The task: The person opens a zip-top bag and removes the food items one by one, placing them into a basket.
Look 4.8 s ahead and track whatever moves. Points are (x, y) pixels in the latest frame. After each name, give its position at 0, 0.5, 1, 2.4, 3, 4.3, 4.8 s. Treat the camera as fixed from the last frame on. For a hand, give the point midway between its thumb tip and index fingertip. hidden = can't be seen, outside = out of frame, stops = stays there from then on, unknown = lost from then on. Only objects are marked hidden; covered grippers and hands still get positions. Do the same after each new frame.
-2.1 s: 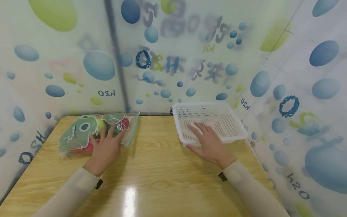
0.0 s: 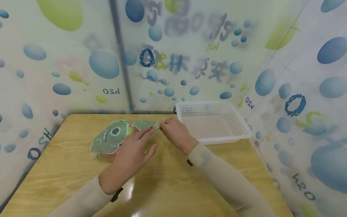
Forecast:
clear zip-top bag with green cartoon print: (123, 136) (127, 137) (135, 131) (132, 132) (131, 133) (135, 133) (139, 134)
small round red fruit: (149, 130) (154, 134) (156, 138) hidden hidden hidden (156, 140)
yellow-green pear: (130, 130) (134, 132) (140, 129) (135, 130) (133, 134) (136, 133) (138, 132)
left hand: (152, 137) (141, 140) (141, 138) (159, 144) (164, 144) (131, 146) (116, 145)
right hand: (159, 130) (161, 135) (161, 143) (166, 142) (163, 139) (170, 140) (174, 137)

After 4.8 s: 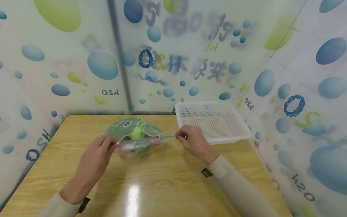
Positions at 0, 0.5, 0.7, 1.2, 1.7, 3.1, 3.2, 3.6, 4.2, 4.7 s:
small round red fruit: (155, 141) (157, 141) (157, 142) (157, 143) (156, 143) (156, 138) (156, 138) (156, 141) (158, 143) (161, 132)
left hand: (114, 146) (113, 147) (122, 146) (139, 146) (145, 140) (139, 127) (141, 127) (146, 130) (143, 130) (141, 129)
right hand: (173, 138) (174, 136) (173, 136) (173, 137) (172, 137) (155, 146) (154, 143) (154, 140) (153, 142) (157, 134)

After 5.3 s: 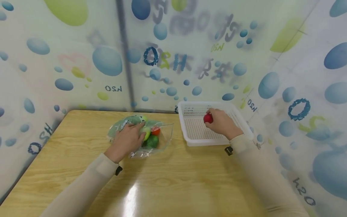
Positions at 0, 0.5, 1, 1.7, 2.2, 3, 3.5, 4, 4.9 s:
small round red fruit: (208, 119) (228, 132) (231, 134) stops
yellow-green pear: (146, 133) (146, 133) (146, 133) (146, 133) (146, 133) (145, 134) (144, 136) (145, 136) (154, 133)
left hand: (142, 127) (140, 128) (139, 129) (139, 129) (139, 129) (136, 133) (136, 131) (136, 127) (134, 125)
right hand: (204, 119) (223, 131) (222, 128) (187, 122) (154, 132) (142, 135) (141, 135) (143, 136) (151, 133)

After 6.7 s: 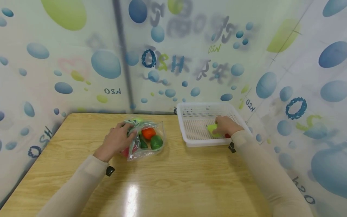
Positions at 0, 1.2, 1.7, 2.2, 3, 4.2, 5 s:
dark green avocado: (157, 142) (157, 142) hidden hidden (153, 143) (194, 121) (205, 136)
right hand: (212, 128) (163, 133) (151, 146) (151, 144) (147, 143) (187, 123) (195, 131)

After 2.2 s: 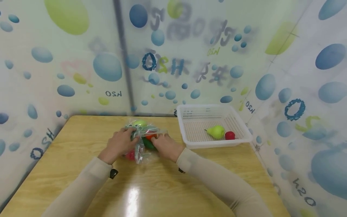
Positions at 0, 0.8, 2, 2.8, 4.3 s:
dark green avocado: hidden (153, 144) (193, 122) (205, 137) (205, 137)
right hand: (151, 145) (147, 144) (187, 124) (195, 132) (146, 141)

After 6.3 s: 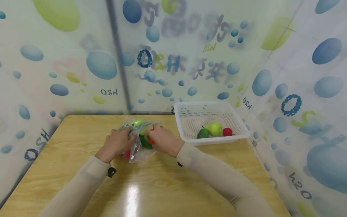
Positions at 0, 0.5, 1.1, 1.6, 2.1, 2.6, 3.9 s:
orange-red tomato: (151, 141) (153, 137) (158, 130) (176, 115) (188, 114) (189, 119) (198, 129)
right hand: (148, 141) (146, 138) (152, 132) (169, 117) (184, 115) (187, 119) (178, 118)

